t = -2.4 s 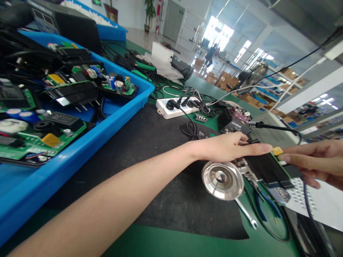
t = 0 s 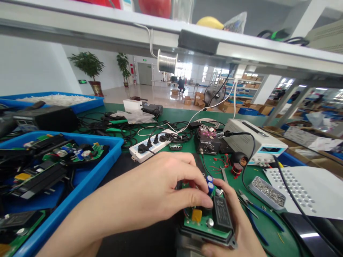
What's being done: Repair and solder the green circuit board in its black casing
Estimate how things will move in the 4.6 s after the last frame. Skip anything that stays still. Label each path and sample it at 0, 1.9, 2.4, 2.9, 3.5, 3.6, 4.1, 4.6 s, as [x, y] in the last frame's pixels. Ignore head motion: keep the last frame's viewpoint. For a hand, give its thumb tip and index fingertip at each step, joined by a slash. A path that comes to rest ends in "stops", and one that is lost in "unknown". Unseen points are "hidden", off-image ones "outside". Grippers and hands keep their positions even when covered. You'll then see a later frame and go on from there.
green circuit board in black casing with metal valve: [208, 213] hidden hidden [206, 198] [201, 208] [192, 200] [182, 197] [184, 199]
left hand: [212, 203]/[210, 206] [179, 136]/[175, 133] [182, 137]/[179, 132] [191, 167]/[203, 152] outside/[190, 172] [215, 241]/[177, 171] [186, 221]/[161, 165] [189, 227]/[156, 172]

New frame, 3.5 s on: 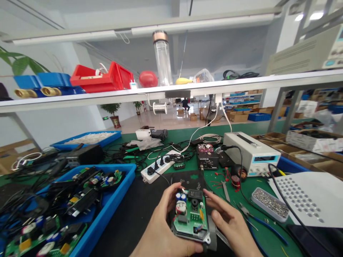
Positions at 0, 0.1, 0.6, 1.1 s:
green circuit board in black casing with metal valve: [190, 214] [181, 207] [176, 206] [178, 207]
left hand: [201, 251]/[182, 186] [195, 235]/[172, 186] [179, 224]/[161, 182] [183, 231]/[157, 188]
right hand: [210, 209]/[203, 192] [212, 205]/[206, 190] [218, 201]/[217, 201] [219, 219]/[218, 223]

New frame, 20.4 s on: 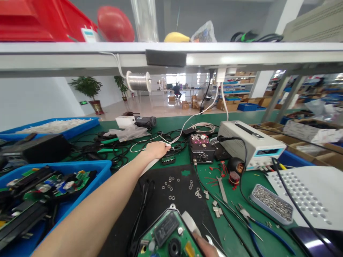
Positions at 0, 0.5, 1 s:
left hand: [169, 152]/[164, 149] [173, 145]/[168, 147] [119, 182]/[127, 177]

